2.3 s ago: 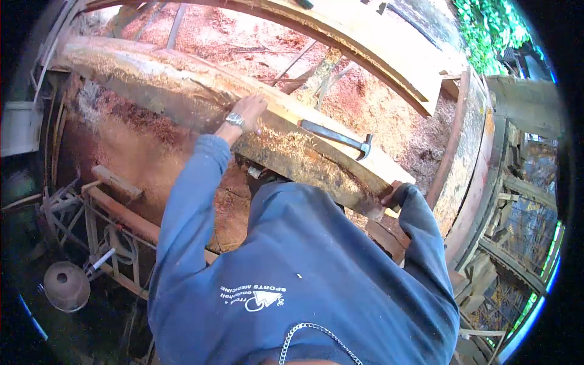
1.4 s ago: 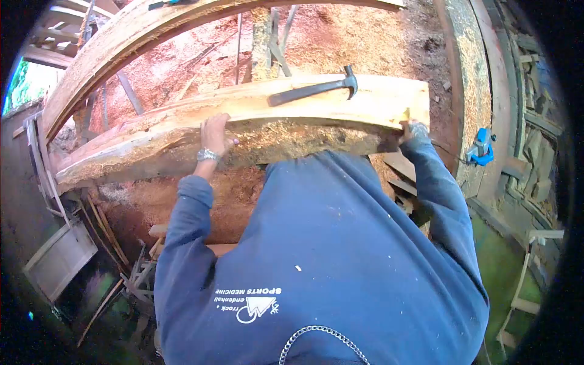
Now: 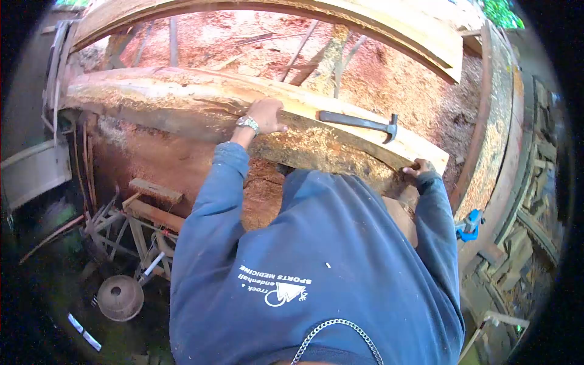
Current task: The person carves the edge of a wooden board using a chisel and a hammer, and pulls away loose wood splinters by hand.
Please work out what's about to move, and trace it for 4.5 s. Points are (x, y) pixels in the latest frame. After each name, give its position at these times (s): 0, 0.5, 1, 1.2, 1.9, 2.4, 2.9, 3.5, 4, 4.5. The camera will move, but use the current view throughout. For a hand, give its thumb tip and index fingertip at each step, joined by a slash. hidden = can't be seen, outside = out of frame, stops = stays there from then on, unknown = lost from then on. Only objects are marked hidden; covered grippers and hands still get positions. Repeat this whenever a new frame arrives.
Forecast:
long split-off wood strip: (360, 147) (375, 152) (379, 153) (380, 155) (370, 167) (342, 193) (333, 168) (324, 173) (341, 194) (356, 168)
left hand: (284, 127)/(279, 109) (286, 128)/(282, 110) (288, 125)/(286, 106) (294, 113)/(288, 99) (284, 111)/(281, 110) (282, 111)/(281, 108) (285, 110)/(282, 109) (288, 110)/(285, 108) (288, 111)/(285, 108) (281, 110)/(280, 106)
right hand: (405, 171)/(415, 166) (358, 157)/(372, 144) (353, 153)/(369, 140) (352, 151)/(369, 141) (353, 161)/(367, 157) (330, 185)/(339, 179) (328, 180)/(339, 177) (323, 180)/(329, 181) (338, 173)/(333, 189) (346, 169)/(361, 166)

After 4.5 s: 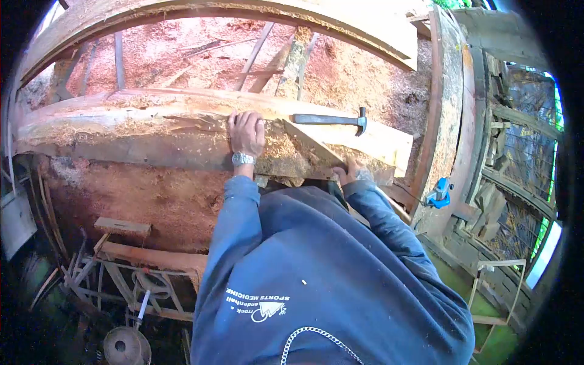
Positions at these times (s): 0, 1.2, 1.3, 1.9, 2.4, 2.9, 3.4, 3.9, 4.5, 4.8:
black claw hammer: (332, 120) (332, 120) (332, 120) (331, 119) (329, 120) (328, 120) (363, 175) (331, 200) (354, 206) (374, 211)
blue-handled chisel: outside outside outside outside outside outside outside (304, 18) (380, 138) (380, 141)
long split-off wood strip: (343, 167) (251, 65) (220, 59) hidden hidden hidden hidden hidden hidden hidden
left hand: (264, 122)/(261, 117) (260, 118)/(255, 117) (257, 119)/(253, 118) (269, 127)/(263, 112) (289, 169)/(292, 162) (274, 98)/(265, 101) outside (316, 27)/(323, 18) (400, 151)/(399, 147) (400, 154)/(397, 151)
right hand: (334, 169)/(347, 164) (259, 80)/(260, 65) (237, 66)/(237, 53) (340, 110)/(342, 113) (333, 120)/(341, 116) (336, 110)/(340, 115) (368, 174)/(377, 168) (334, 212)/(337, 210) (369, 223)/(370, 213) (383, 227)/(385, 219)

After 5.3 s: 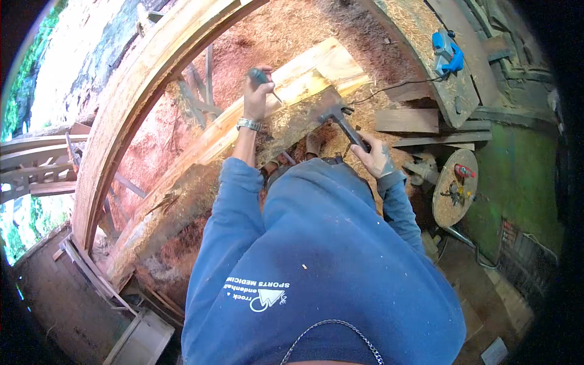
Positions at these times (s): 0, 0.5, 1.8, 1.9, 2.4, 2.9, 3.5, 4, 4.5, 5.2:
black claw hammer: (347, 127) (355, 123) (317, 99) (318, 91) (384, 128) (322, 105) (388, 140) (375, 141) (328, 107) (328, 59)
blue-handled chisel: (263, 82) (270, 87) hidden hidden (294, 103) (280, 103) (263, 103) (226, 122) (247, 104) (251, 107)
left hand: (271, 81)/(268, 74) (287, 76)/(280, 84) (298, 85)/(298, 83) (285, 82)/(287, 82) (309, 96)/(302, 102) (291, 96)/(291, 94) (267, 89)/(266, 96) (231, 109)/(230, 115) (262, 101)/(260, 108) (265, 108)/(263, 110)
right hand: (355, 147)/(358, 136) (361, 143)/(363, 133) (334, 108)/(336, 94) (341, 114)/(342, 97) (380, 149)/(385, 139) (336, 119)/(339, 107) (388, 162)/(393, 151) (376, 165)/(382, 153) (336, 132)/(342, 116) (303, 74)/(306, 67)

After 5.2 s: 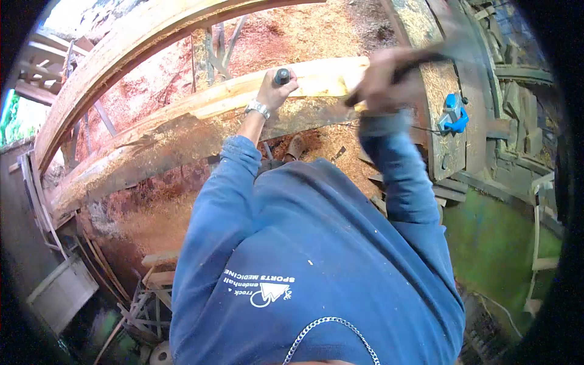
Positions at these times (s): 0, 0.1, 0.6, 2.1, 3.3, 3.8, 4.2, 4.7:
black claw hammer: (415, 58) (309, 87) (305, 84) (376, 150) (367, 24) (334, 89) (408, 192) (376, 189)
blue-handled chisel: (282, 78) (281, 85) (275, 85) (243, 83) (274, 77) (272, 75) (306, 69) (209, 92)
left hand: (296, 84)/(293, 85) (294, 87)/(293, 86) (297, 85)/(293, 85) (253, 70)/(248, 77) (289, 82)/(285, 84) (287, 79)/(282, 80) (317, 73)/(312, 75) (203, 78)/(202, 87)
right hand: (369, 64)/(374, 60) (337, 100)/(337, 90) (333, 100)/(336, 92) (369, 173)/(377, 164) (357, 77)/(358, 60) (339, 118)/(343, 107) (398, 199)/(401, 194) (366, 205)/(370, 202)

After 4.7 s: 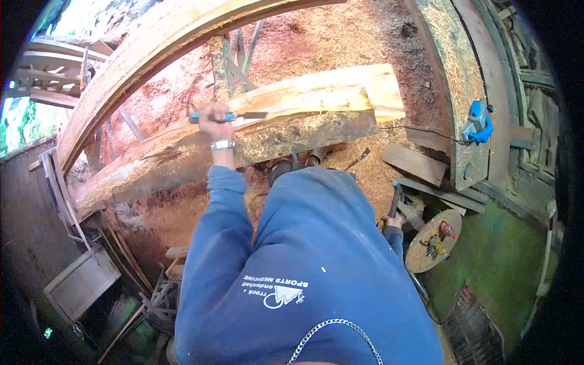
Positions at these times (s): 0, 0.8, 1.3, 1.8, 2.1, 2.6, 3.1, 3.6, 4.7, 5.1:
black claw hammer: (395, 201) (398, 139) (424, 118) (420, 126) (316, 107) (417, 200) (387, 171) (385, 156) (270, 116) (372, 134)
blue-handled chisel: (226, 117) (272, 99) (276, 103) (277, 103) (276, 102) (262, 103) (234, 119) (246, 110) (255, 116) (256, 114)
left hand: (220, 102)/(219, 111) (288, 103)/(284, 104) (290, 107)/(286, 109) (290, 107)/(286, 111) (291, 111)/(287, 108) (278, 105)/(277, 107) (251, 105)/(252, 113) (263, 102)/(260, 111) (274, 115)/(270, 113) (273, 114)/(268, 118)
right hand: (384, 216)/(388, 213) (382, 160)/(390, 159) (358, 106)/(366, 110) (354, 94)/(361, 94) (330, 138)/(334, 123) (405, 213)/(409, 209) (377, 195)/(383, 189) (377, 183)/(384, 173) (306, 135)/(308, 132) (311, 108)/(302, 111)

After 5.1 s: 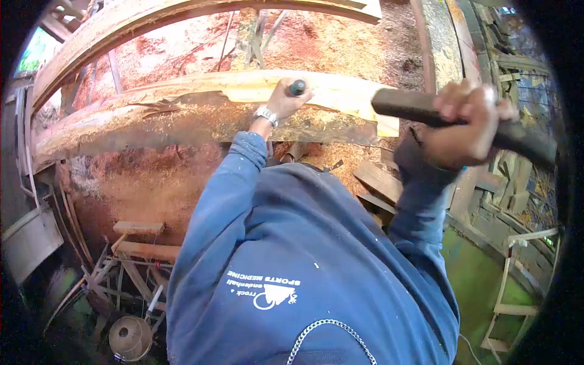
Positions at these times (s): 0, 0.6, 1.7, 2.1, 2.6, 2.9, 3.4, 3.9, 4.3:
black claw hammer: (474, 123) (386, 157) (366, 149) (424, 132) (458, 127) (331, 95) (374, 141) (337, 141) (341, 140)
blue-handled chisel: (296, 89) (249, 96) (277, 83) (290, 94) (289, 92) (289, 90) (237, 90) (247, 86) (143, 101)
left hand: (313, 94)/(306, 95) (242, 79)/(240, 87) (294, 88)/(286, 91) (303, 98)/(295, 98) (300, 96)/(294, 95) (301, 93)/(295, 93) (240, 78)/(236, 85) (262, 92)/(257, 86) (150, 91)/(151, 94)
right hand: (439, 94)/(426, 94) (380, 181)/(385, 173) (358, 173)/(366, 169) (371, 108)/(379, 105) (404, 103)/(415, 95) (334, 125)/(340, 109) (360, 164)/(367, 159) (335, 164)/(343, 157) (341, 164)/(349, 158)

